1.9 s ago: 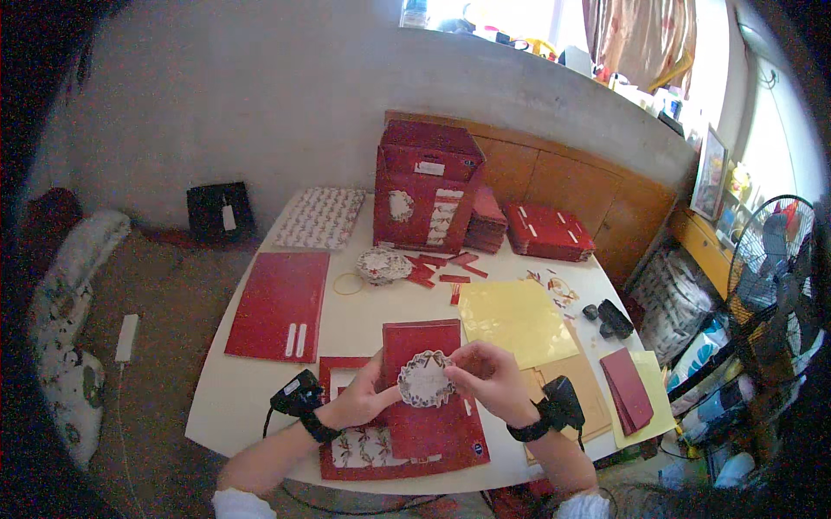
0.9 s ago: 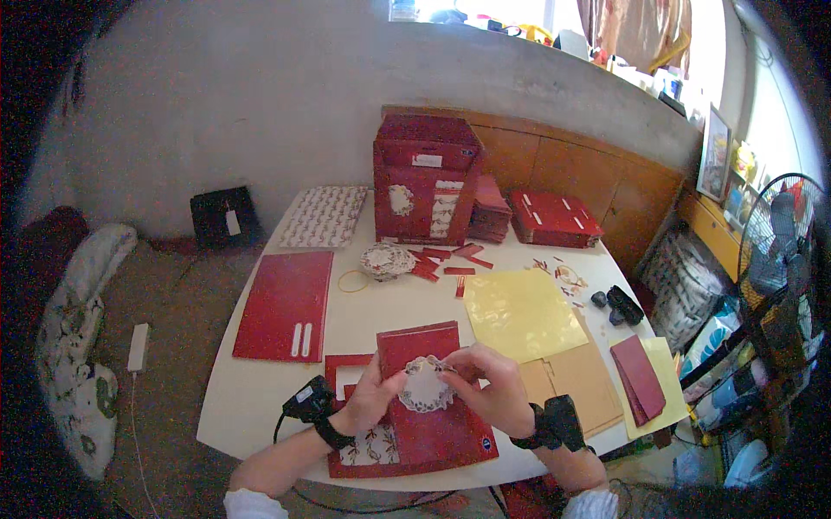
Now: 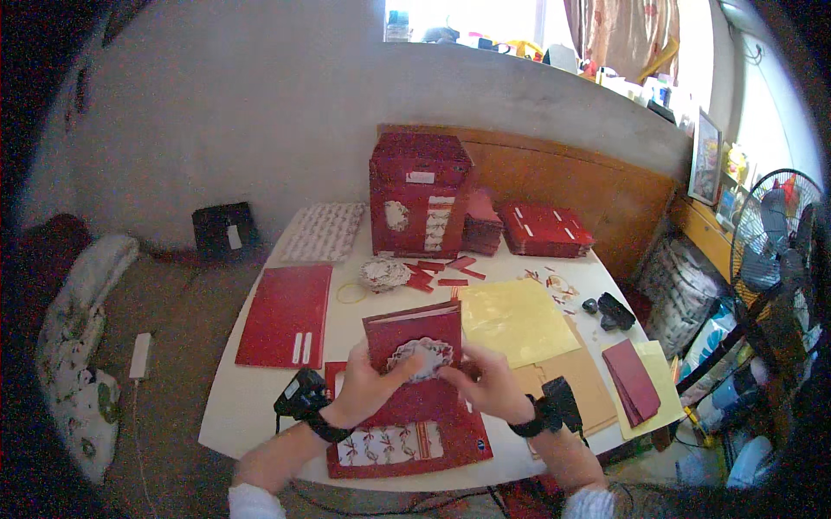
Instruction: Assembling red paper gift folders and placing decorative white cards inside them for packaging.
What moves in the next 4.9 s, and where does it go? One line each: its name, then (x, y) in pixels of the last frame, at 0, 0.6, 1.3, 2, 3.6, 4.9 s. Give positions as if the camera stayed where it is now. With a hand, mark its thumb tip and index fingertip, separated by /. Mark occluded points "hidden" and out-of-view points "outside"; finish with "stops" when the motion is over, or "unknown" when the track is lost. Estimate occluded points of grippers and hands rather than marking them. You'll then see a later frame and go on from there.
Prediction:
red card stack with white wreath decoration: (415, 363) (408, 310) (429, 292) (469, 332) (520, 342) (508, 371)
red windowed gift folder: (408, 418) (408, 418) (408, 418) (408, 418) (420, 377) (391, 409)
left hand: (417, 361)/(412, 340) (402, 314)/(389, 285) (415, 326)/(419, 300) (448, 342)/(460, 317) (409, 391)/(401, 360) (424, 402)/(419, 395)
right hand: (444, 373)/(442, 352) (423, 320)/(431, 298) (437, 314)/(439, 284) (495, 338)/(491, 327) (542, 350)/(547, 333) (530, 367)/(530, 351)

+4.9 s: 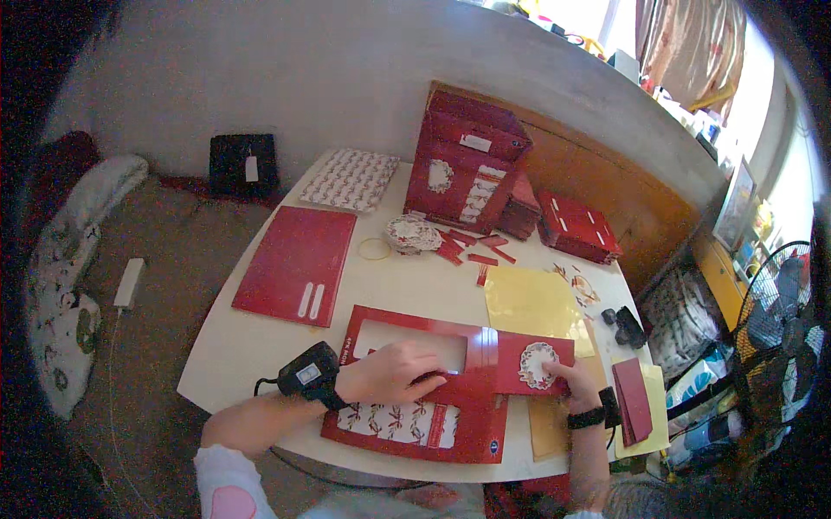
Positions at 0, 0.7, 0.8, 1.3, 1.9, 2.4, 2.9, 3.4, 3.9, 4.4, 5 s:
red card stack with white wreath decoration: (522, 363) (517, 364) (515, 364) (510, 366) (507, 368) (504, 371) (509, 366) (531, 357) (484, 354) (475, 347) (464, 353)
red windowed gift folder: (418, 389) (420, 387) (420, 387) (417, 386) (425, 389) (419, 391) (420, 385) (443, 365) (453, 376) (461, 374) (464, 381)
left hand: (439, 382)/(434, 373) (436, 382)/(428, 376) (436, 382)/(426, 378) (434, 381)/(425, 379) (438, 378)/(429, 377) (439, 389)/(430, 385) (380, 303)/(360, 287) (383, 281)/(396, 288) (387, 291)/(408, 296) (392, 297)/(411, 294) (423, 338)/(415, 294)
right hand: (546, 363)/(547, 347) (541, 366)/(543, 348) (540, 366)/(542, 348) (533, 369)/(533, 351) (529, 368)/(531, 350) (525, 373)/(524, 357) (528, 369)/(530, 352) (546, 360)/(549, 339) (535, 368)/(535, 349) (531, 365)/(538, 338) (526, 379)/(517, 348)

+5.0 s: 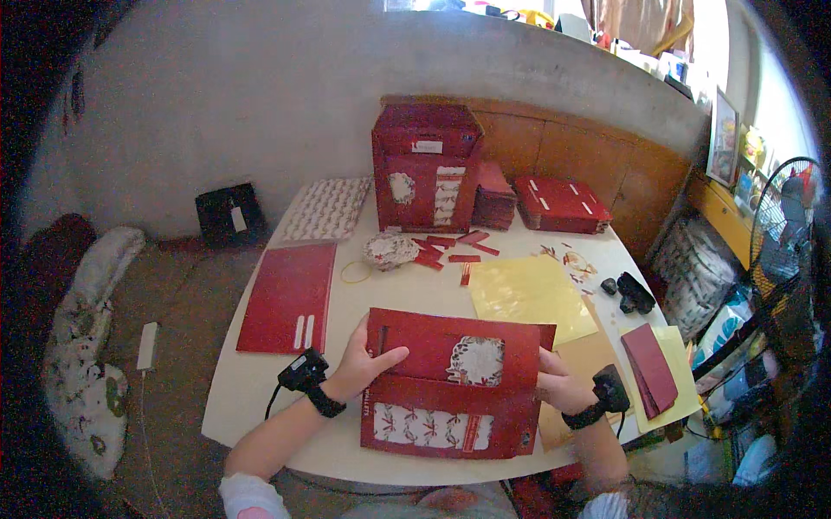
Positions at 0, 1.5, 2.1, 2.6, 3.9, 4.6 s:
right hand: (521, 373)/(509, 343) (521, 380)/(505, 354) (526, 383)/(511, 353) (523, 394)/(505, 366) (505, 374)/(488, 357) (494, 361)/(492, 346)

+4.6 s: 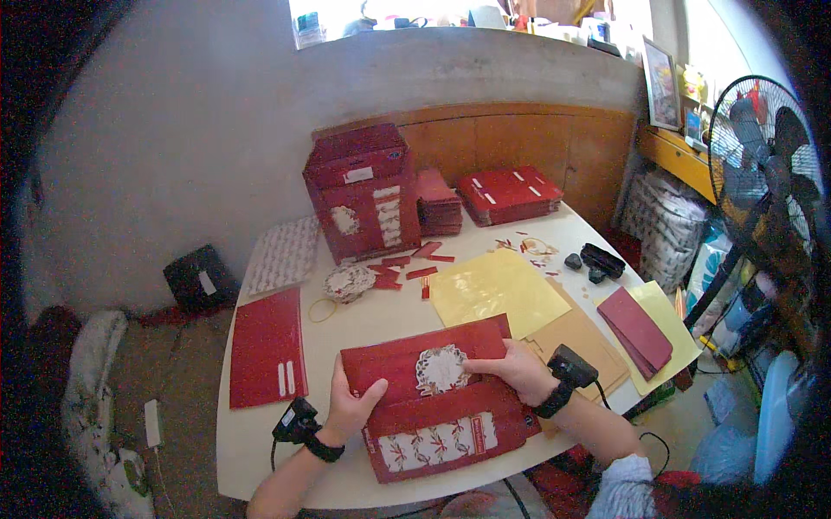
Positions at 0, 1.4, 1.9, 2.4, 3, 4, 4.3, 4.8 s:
red card stack with white wreath decoration: (423, 372) (381, 316) (391, 329) (400, 340) (396, 368) (415, 398) stops
red windowed gift folder: (436, 400) (420, 318) (445, 323) (433, 305) (431, 378) (441, 419) (441, 420) (434, 422)
left hand: (384, 380)/(365, 347) (345, 349)/(346, 329) (400, 358)/(390, 342) (401, 355)/(386, 331) (387, 372)/(386, 343) (402, 406)/(413, 379) (401, 406)/(412, 378) (388, 386)/(399, 369)
right hand: (467, 364)/(464, 350) (483, 333)/(475, 314) (497, 338)/(494, 311) (507, 302)/(533, 268) (469, 319)/(465, 301) (454, 373)/(448, 359) (460, 364)/(454, 356) (457, 382)/(442, 368)

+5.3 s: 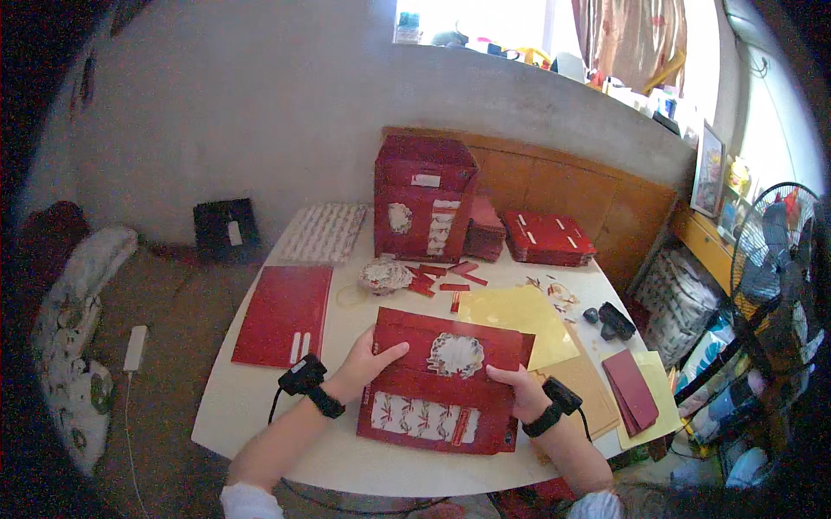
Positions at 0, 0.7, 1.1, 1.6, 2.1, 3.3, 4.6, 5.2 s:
red card stack with white wreath decoration: (439, 353) (443, 356) (449, 362) (449, 362) (451, 359) (459, 368) (448, 357) (435, 342)
red windowed gift folder: (441, 383) (447, 385) (449, 386) (452, 388) (454, 385) (457, 391) (452, 385) (447, 372)
left hand: (407, 346)/(403, 325) (408, 351)/(402, 321) (410, 356)/(403, 324) (412, 356)/(404, 326) (417, 360)/(407, 327) (419, 367)/(407, 332) (411, 359)/(404, 333) (395, 343)/(392, 327)
right hand: (487, 368)/(478, 351) (500, 372)/(486, 350) (509, 382)/(490, 348) (516, 373)/(491, 352) (511, 360)/(492, 350) (533, 357)/(497, 345) (498, 357)/(496, 344) (525, 336)/(514, 326)

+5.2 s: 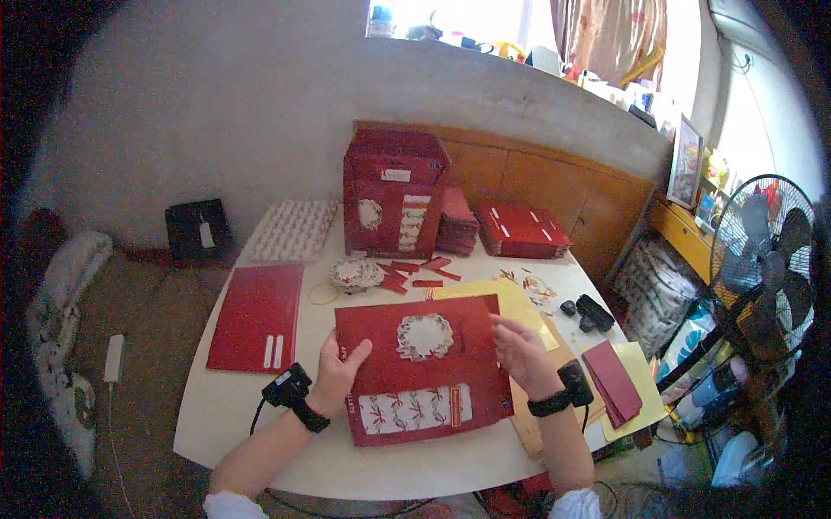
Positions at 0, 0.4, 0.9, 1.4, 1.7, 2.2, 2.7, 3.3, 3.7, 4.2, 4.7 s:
red card stack with white wreath decoration: (409, 340) (370, 294) (408, 329) (387, 353) (384, 359) (399, 366) (394, 375) hidden hidden hidden hidden
red windowed gift folder: (422, 370) (408, 317) (438, 334) (431, 328) (430, 335) (435, 336) (436, 339) (442, 345) (438, 350) (439, 354) (442, 364)
left hand: (367, 342)/(364, 326) (333, 319)/(332, 306) (330, 327)/(365, 326) (391, 322)/(377, 288) (380, 314)/(357, 283) (410, 324)/(421, 305) (433, 329)/(444, 298) (450, 345)/(456, 307) (459, 345)/(457, 312) (458, 347)/(455, 314) (458, 344)/(459, 322)
right hand: (501, 331)/(489, 320) (524, 319)/(505, 316) (512, 321)/(501, 309) (486, 320)/(499, 286) (502, 317)/(532, 280) (488, 323)/(489, 300) (482, 332)/(487, 302) (483, 344)/(484, 311) (505, 328)/(507, 324) (516, 323)/(522, 332) (504, 323)/(509, 336)

